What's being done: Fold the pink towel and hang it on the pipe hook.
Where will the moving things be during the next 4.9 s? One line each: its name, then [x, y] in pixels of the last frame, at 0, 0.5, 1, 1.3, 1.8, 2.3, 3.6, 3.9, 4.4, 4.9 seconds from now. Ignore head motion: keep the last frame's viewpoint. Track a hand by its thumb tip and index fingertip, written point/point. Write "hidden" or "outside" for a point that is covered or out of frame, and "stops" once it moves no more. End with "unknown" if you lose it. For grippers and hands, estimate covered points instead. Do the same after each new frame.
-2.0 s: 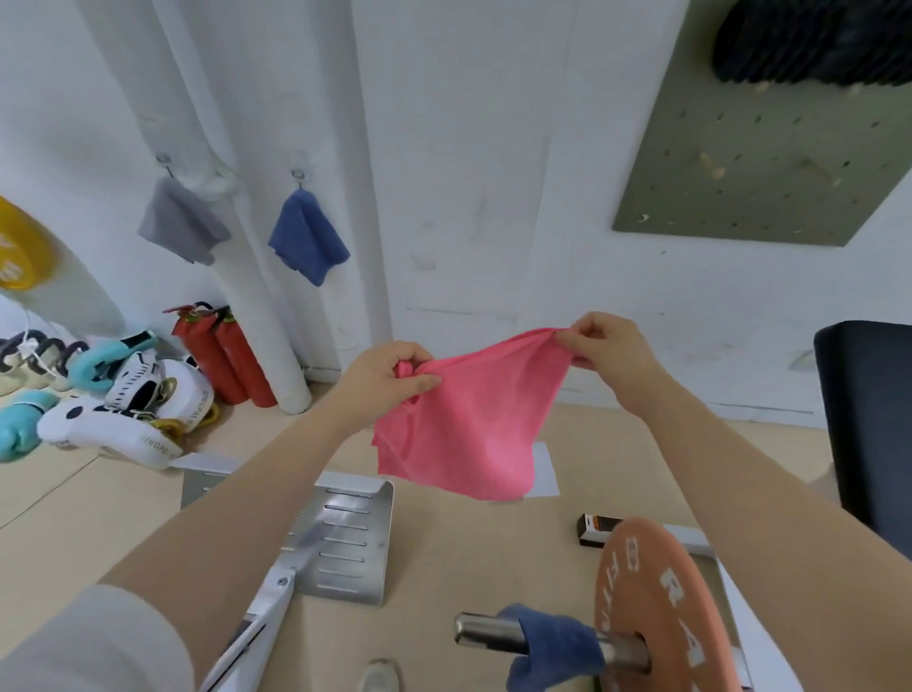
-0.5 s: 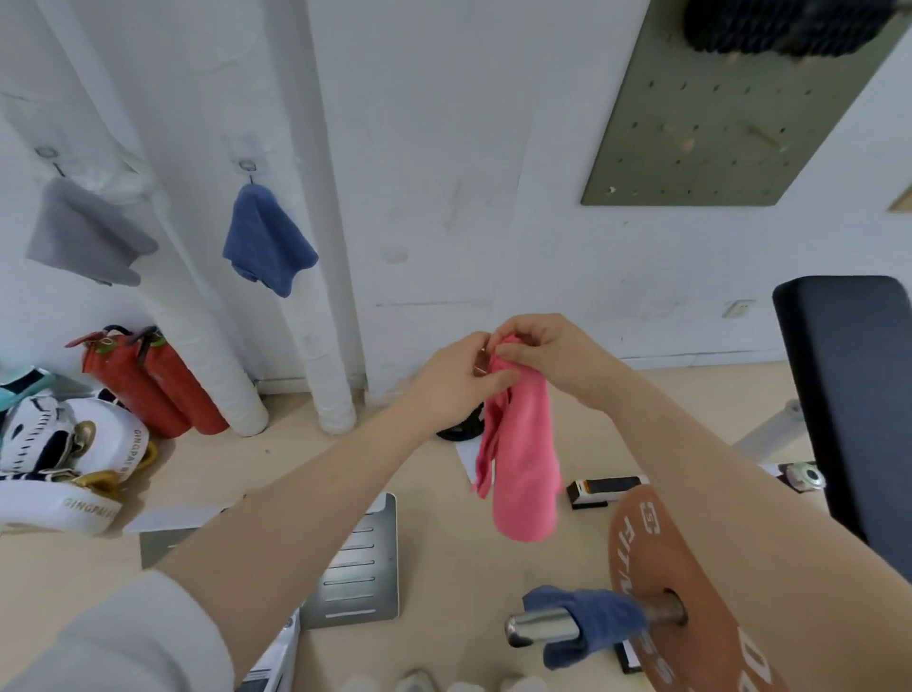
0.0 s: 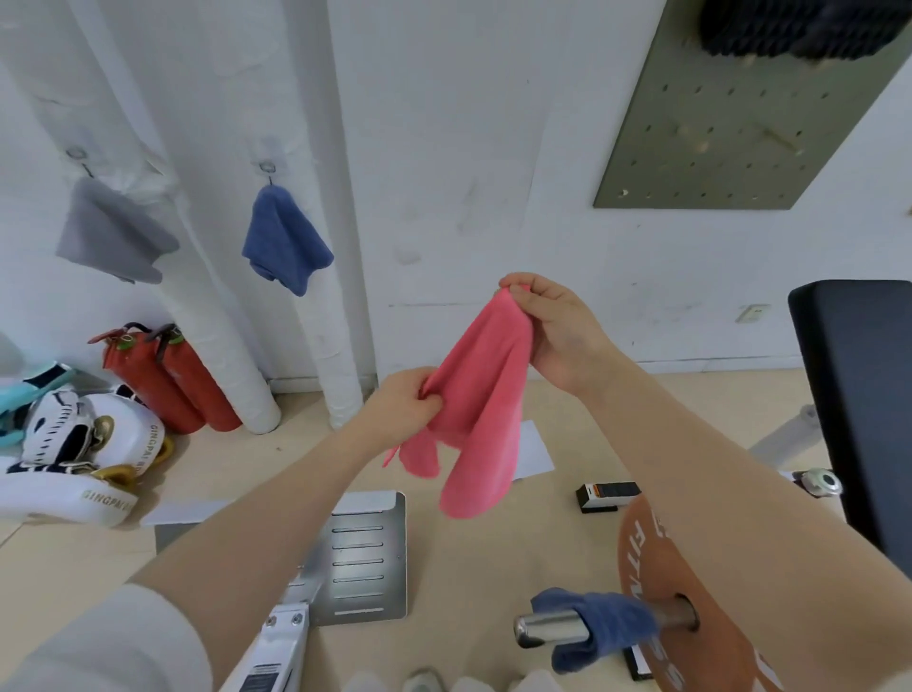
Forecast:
pink towel: [479, 402] [477, 406] [456, 393] [476, 408] [482, 394] [499, 406] [465, 384] [470, 386] [459, 432] [463, 393]
left hand: [432, 399]/[441, 403] [397, 372]/[401, 369] [437, 336]/[448, 343] [474, 342]/[483, 326] [454, 319]/[480, 327] [483, 328]/[498, 337] [379, 299]/[389, 300] [343, 321]/[355, 321] [458, 321]/[465, 325] [454, 311]/[469, 314]
right hand: [506, 291]/[499, 286] [592, 306]/[580, 293] [481, 361]/[478, 348] [484, 330]/[469, 300] [486, 306]/[484, 301] [498, 317]/[501, 314] [518, 321]/[518, 298] [557, 326]/[557, 328] [475, 329]/[465, 330] [454, 312]/[480, 318]

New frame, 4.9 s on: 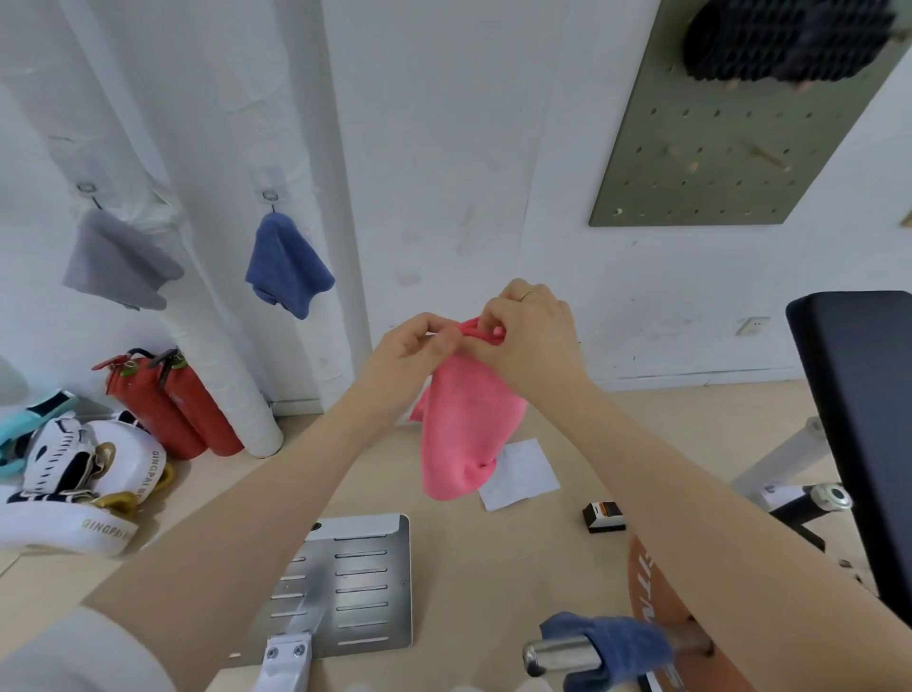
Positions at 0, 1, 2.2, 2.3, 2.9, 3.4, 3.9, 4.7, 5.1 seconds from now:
pink towel: [465, 414] [474, 366] [378, 266] [378, 251] [382, 214] [412, 222] [408, 212] [334, 173] [307, 141]
left hand: [454, 332]/[469, 335] [392, 293]/[420, 289] [347, 254]/[350, 249] [345, 244]/[355, 233] [346, 198]/[361, 199] [382, 185]/[395, 197] [411, 263]/[406, 245] [290, 150]/[293, 141] [264, 127]/[253, 97]
right hand: [454, 333]/[480, 339] [517, 268]/[487, 275] [447, 237]/[418, 254] [437, 228]/[420, 233] [453, 212]/[451, 206] [441, 178]/[422, 219] [412, 191]/[400, 163] [377, 140]/[364, 129] [346, 131]/[345, 84]

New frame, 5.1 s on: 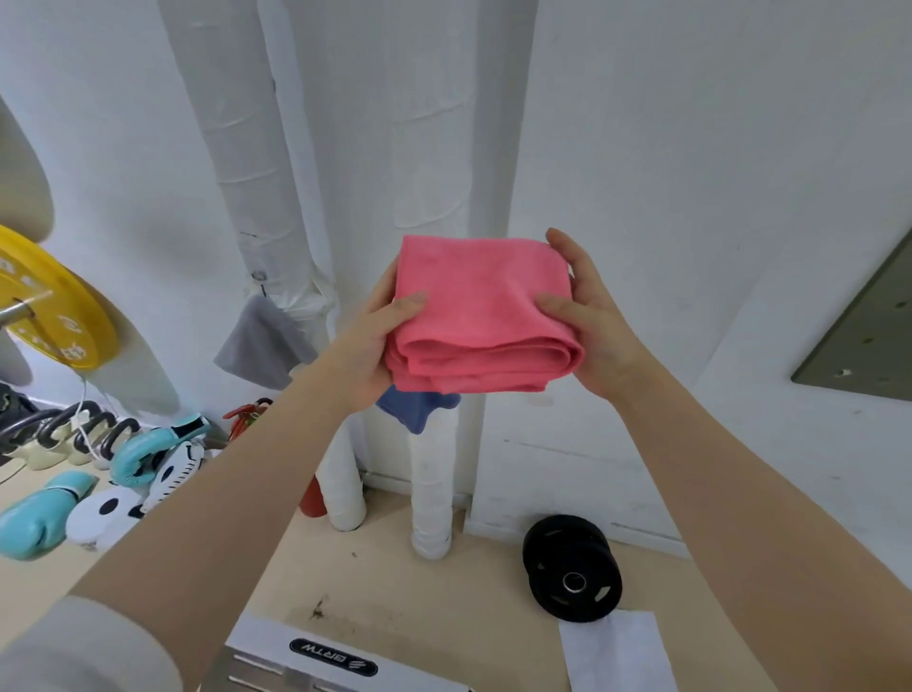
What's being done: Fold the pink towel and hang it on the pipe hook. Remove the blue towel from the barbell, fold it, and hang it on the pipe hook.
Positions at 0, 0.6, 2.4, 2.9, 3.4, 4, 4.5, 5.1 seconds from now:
pink towel: [482, 314] [433, 305] outside outside hidden hidden hidden hidden
left hand: [434, 292]/[430, 251] [382, 333]/[375, 235] outside [359, 74]/[347, 48] [529, 504]/[537, 510] outside outside outside
right hand: [534, 304]/[541, 238] [529, 211]/[492, 233] outside [453, 125]/[455, 86] [621, 522]/[611, 508] outside outside outside

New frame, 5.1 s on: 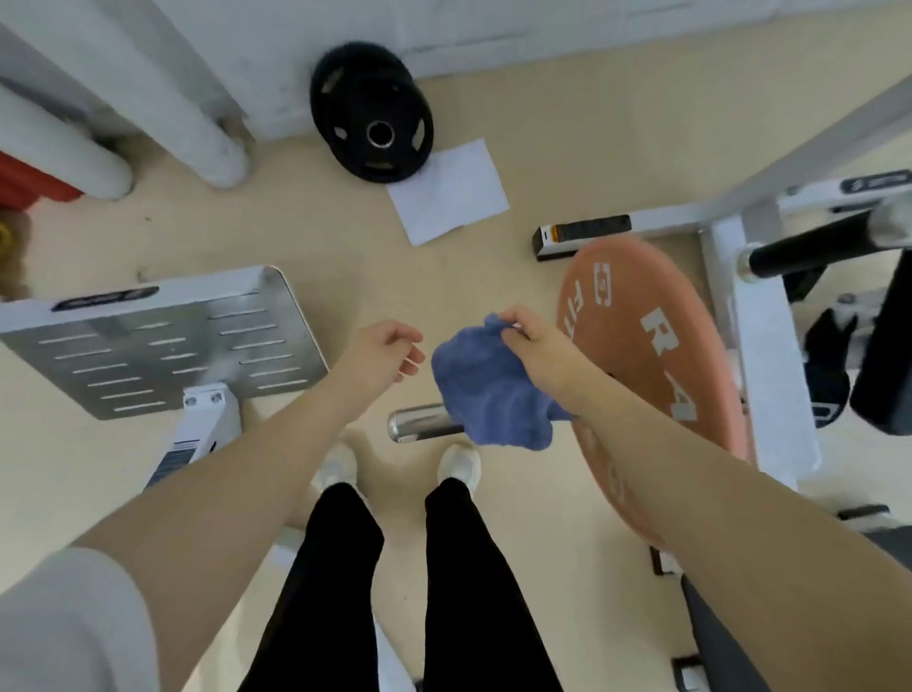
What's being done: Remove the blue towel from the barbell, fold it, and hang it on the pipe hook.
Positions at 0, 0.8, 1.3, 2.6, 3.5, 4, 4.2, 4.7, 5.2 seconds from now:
blue towel: [492, 385] outside outside outside hidden outside outside hidden hidden
left hand: [401, 343]/[423, 337] outside outside unknown
right hand: [502, 328]/[485, 323] outside unknown

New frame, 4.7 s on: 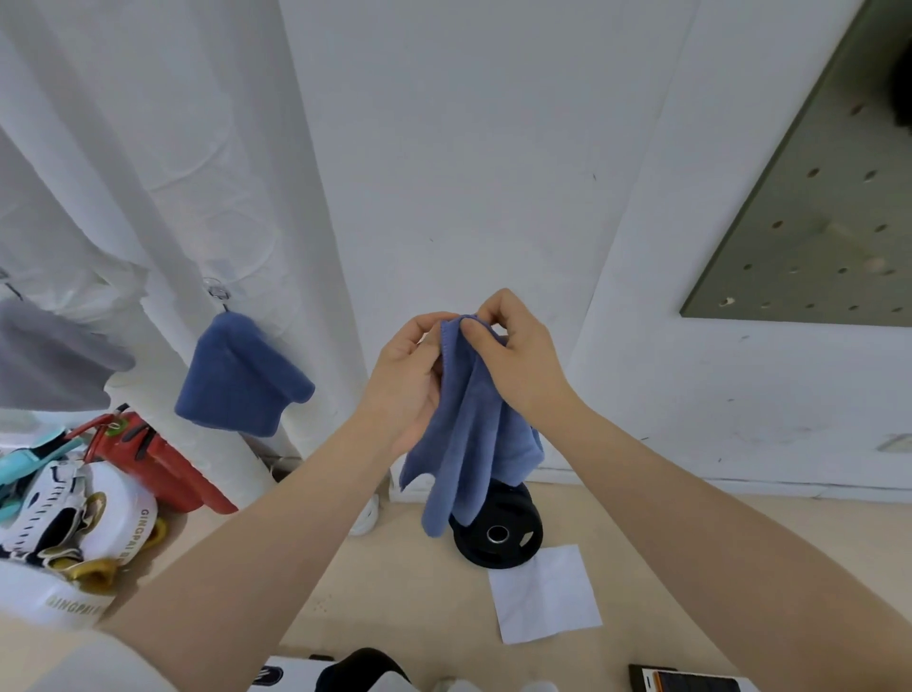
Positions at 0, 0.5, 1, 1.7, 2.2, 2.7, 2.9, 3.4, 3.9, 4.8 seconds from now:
blue towel: [470, 425] [459, 425] [474, 454] [443, 408] [488, 428] [447, 421] [448, 423] [453, 421] [456, 426] [475, 410]
left hand: [450, 327]/[466, 324] [423, 296]/[437, 290] [490, 384]/[473, 387] [377, 337]/[392, 327] [392, 351]/[394, 372] [392, 358]/[402, 350] [444, 337]/[450, 336] [451, 318]/[472, 324] [446, 314]/[467, 310] [404, 326]/[427, 312]
right hand: [468, 320]/[476, 330] [471, 346]/[482, 366] [498, 363]/[513, 384] [527, 353]/[538, 378] [572, 328]/[567, 344] [526, 371]/[515, 364] [481, 364]/[454, 353] [460, 319]/[460, 327] [475, 329]/[489, 347] [523, 338]/[532, 335]

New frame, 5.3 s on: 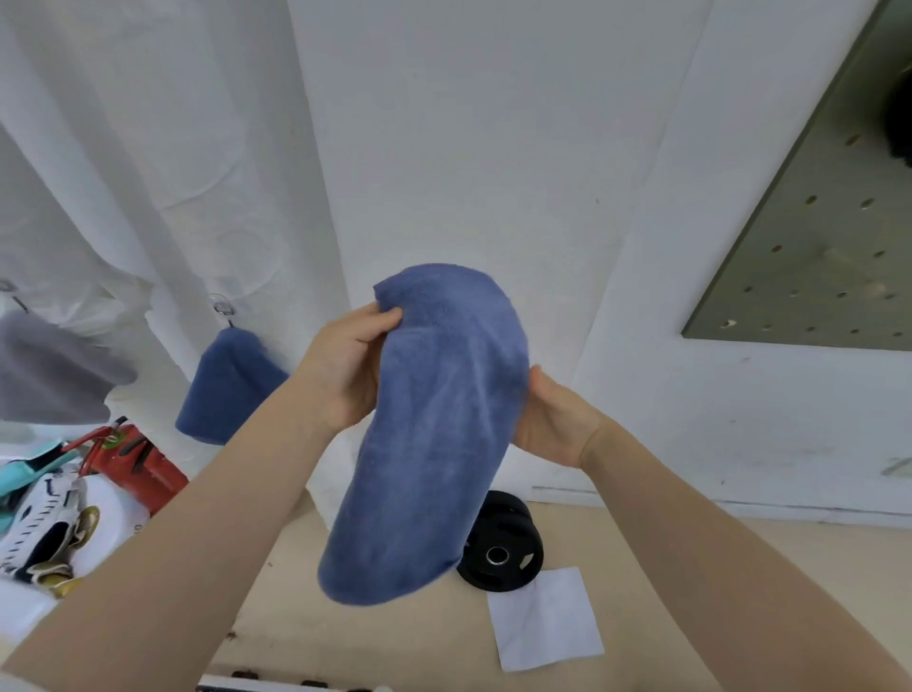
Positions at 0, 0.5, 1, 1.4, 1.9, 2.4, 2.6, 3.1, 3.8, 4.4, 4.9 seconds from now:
blue towel: [430, 428] [395, 430] [292, 472] [180, 497] [169, 539] [184, 616] [174, 658] [166, 616] [30, 552] [51, 453] outside
left hand: [411, 310]/[432, 303] [283, 354]/[365, 378] [226, 417]/[248, 418] [140, 432]/[183, 435] [105, 495]/[162, 479] [82, 554]/[124, 541] [91, 564]/[128, 570] [84, 560]/[120, 533] outside outside outside
right hand: [510, 358]/[451, 361] [413, 357]/[390, 363] [356, 405]/[389, 354] [281, 531]/[283, 500] [332, 538]/[335, 561] [357, 518]/[286, 580] [240, 536]/[217, 540] [231, 554]/[232, 520] [196, 397]/[119, 411] [203, 366]/[185, 356] outside

